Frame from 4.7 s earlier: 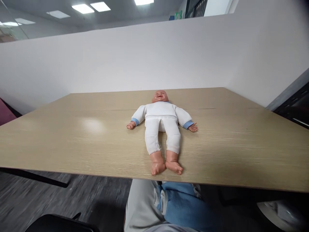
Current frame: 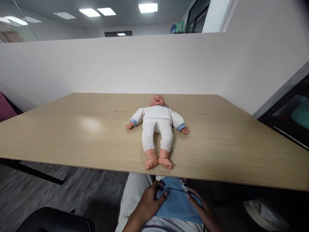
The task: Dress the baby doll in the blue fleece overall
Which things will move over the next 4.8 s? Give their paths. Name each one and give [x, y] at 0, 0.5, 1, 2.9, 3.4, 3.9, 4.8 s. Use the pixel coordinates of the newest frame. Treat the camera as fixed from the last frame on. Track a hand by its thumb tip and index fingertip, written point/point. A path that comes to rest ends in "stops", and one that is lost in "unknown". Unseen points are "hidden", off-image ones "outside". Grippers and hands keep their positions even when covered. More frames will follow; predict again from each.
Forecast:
blue fleece overall: [176, 201] [164, 199] [161, 141] [161, 115] [163, 115] [162, 107] [163, 143]
left hand: [168, 194]/[165, 187] [164, 222]/[161, 177] [155, 120]/[157, 116] [154, 105]/[155, 105] [152, 105]/[147, 109] [151, 110]/[153, 114] [153, 140]/[154, 139]

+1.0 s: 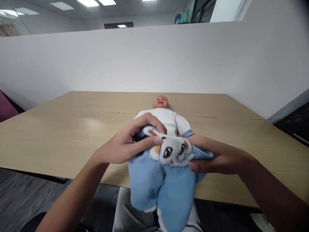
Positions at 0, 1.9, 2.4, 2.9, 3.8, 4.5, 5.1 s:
blue fleece overall: [167, 173] [166, 127] [167, 126] [168, 118] [167, 156] [162, 152] [158, 163]
left hand: [159, 143]/[161, 137] [158, 115]/[158, 114] [155, 115]/[149, 118] [153, 123]/[156, 124] [155, 152]/[156, 150] [151, 154]/[152, 149] [147, 165]/[150, 157]
right hand: [189, 169]/[176, 160] [173, 133]/[162, 128] [173, 122]/[162, 121] unknown

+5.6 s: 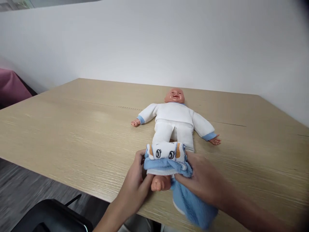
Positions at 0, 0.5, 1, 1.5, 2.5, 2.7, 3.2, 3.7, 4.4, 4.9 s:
blue fleece overall: [179, 177] [181, 169] [188, 172] [197, 172] [188, 168] [189, 158] [188, 163] [188, 156] [192, 179] [189, 185]
left hand: [155, 166]/[153, 154] [155, 157]/[156, 142] [186, 153]/[178, 144] [184, 168]/[194, 154] [190, 157]/[188, 161] [192, 152]/[185, 156] [182, 165]/[189, 159] [195, 154]/[207, 149] [188, 173]/[195, 163] [182, 184]/[192, 162]
right hand: [176, 170]/[174, 167] [189, 160]/[178, 141] [198, 152]/[185, 145] [215, 160]/[203, 156] [219, 183]/[197, 172] [216, 153]/[195, 147] [217, 180]/[184, 156] [223, 171]/[190, 153] unknown

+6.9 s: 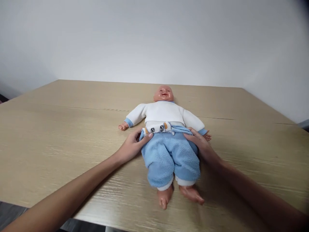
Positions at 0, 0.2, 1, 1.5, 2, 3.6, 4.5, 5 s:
blue fleece overall: [170, 152] [167, 157] [165, 148] [165, 150] [167, 147] [166, 147] [165, 146] [163, 146]
baby doll: [167, 133] [165, 135] [165, 139] [165, 140] [166, 139] [166, 140] [165, 139] [163, 140]
left hand: [155, 134]/[154, 134] [153, 133]/[153, 131] [153, 116]/[152, 124] [145, 135]/[145, 133] [147, 130]/[151, 123] [142, 126]/[142, 124] [146, 126]/[144, 126] [145, 122]/[144, 123]
right hand: [182, 132]/[181, 134] [183, 136]/[177, 136] [181, 121]/[177, 121] [185, 141]/[180, 128] [185, 127]/[180, 126] unknown

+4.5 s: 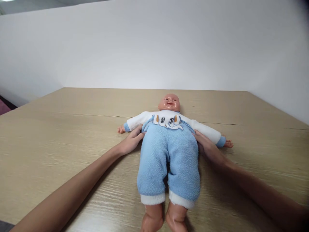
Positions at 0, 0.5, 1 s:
left hand: [149, 133]/[147, 134] [148, 129]/[146, 131] [140, 130]/[142, 130]
right hand: [188, 132]/[185, 135] [188, 129]/[183, 128] [187, 135]/[189, 138]

